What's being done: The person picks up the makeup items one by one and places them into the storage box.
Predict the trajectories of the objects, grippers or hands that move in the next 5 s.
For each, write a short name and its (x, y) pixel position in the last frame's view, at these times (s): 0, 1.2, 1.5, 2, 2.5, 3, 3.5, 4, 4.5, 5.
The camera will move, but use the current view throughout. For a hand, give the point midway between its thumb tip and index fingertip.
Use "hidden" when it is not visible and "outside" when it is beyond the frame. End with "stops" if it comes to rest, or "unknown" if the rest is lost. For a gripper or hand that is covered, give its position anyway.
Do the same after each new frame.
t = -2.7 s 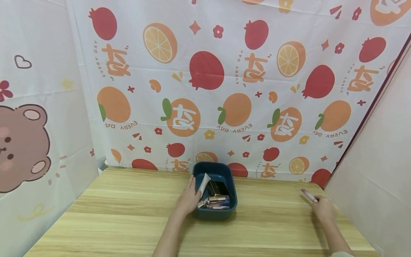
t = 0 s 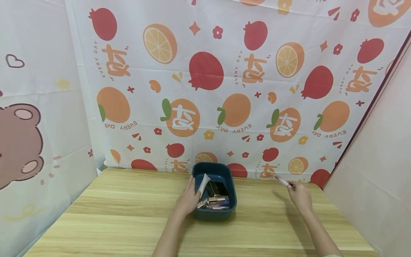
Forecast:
pink and white lip gloss tube: (283, 182) (272, 179) (268, 178) (263, 177) (257, 175) (249, 173) (243, 173) (235, 173) (228, 179) (221, 185)
right hand: (279, 185) (266, 181) (262, 180) (257, 179) (251, 178) (244, 177) (237, 177) (229, 177) (223, 182) (217, 187)

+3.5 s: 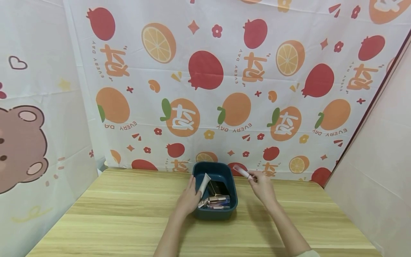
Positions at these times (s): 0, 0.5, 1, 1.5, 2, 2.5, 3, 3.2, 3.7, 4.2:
pink and white lip gloss tube: (243, 172) (236, 173) (229, 179) (222, 185) (219, 190) (216, 194) (216, 197) (216, 198) (215, 199) hidden
right hand: (237, 176) (230, 177) (223, 182) (218, 187) (215, 192) (213, 196) (212, 198) stops

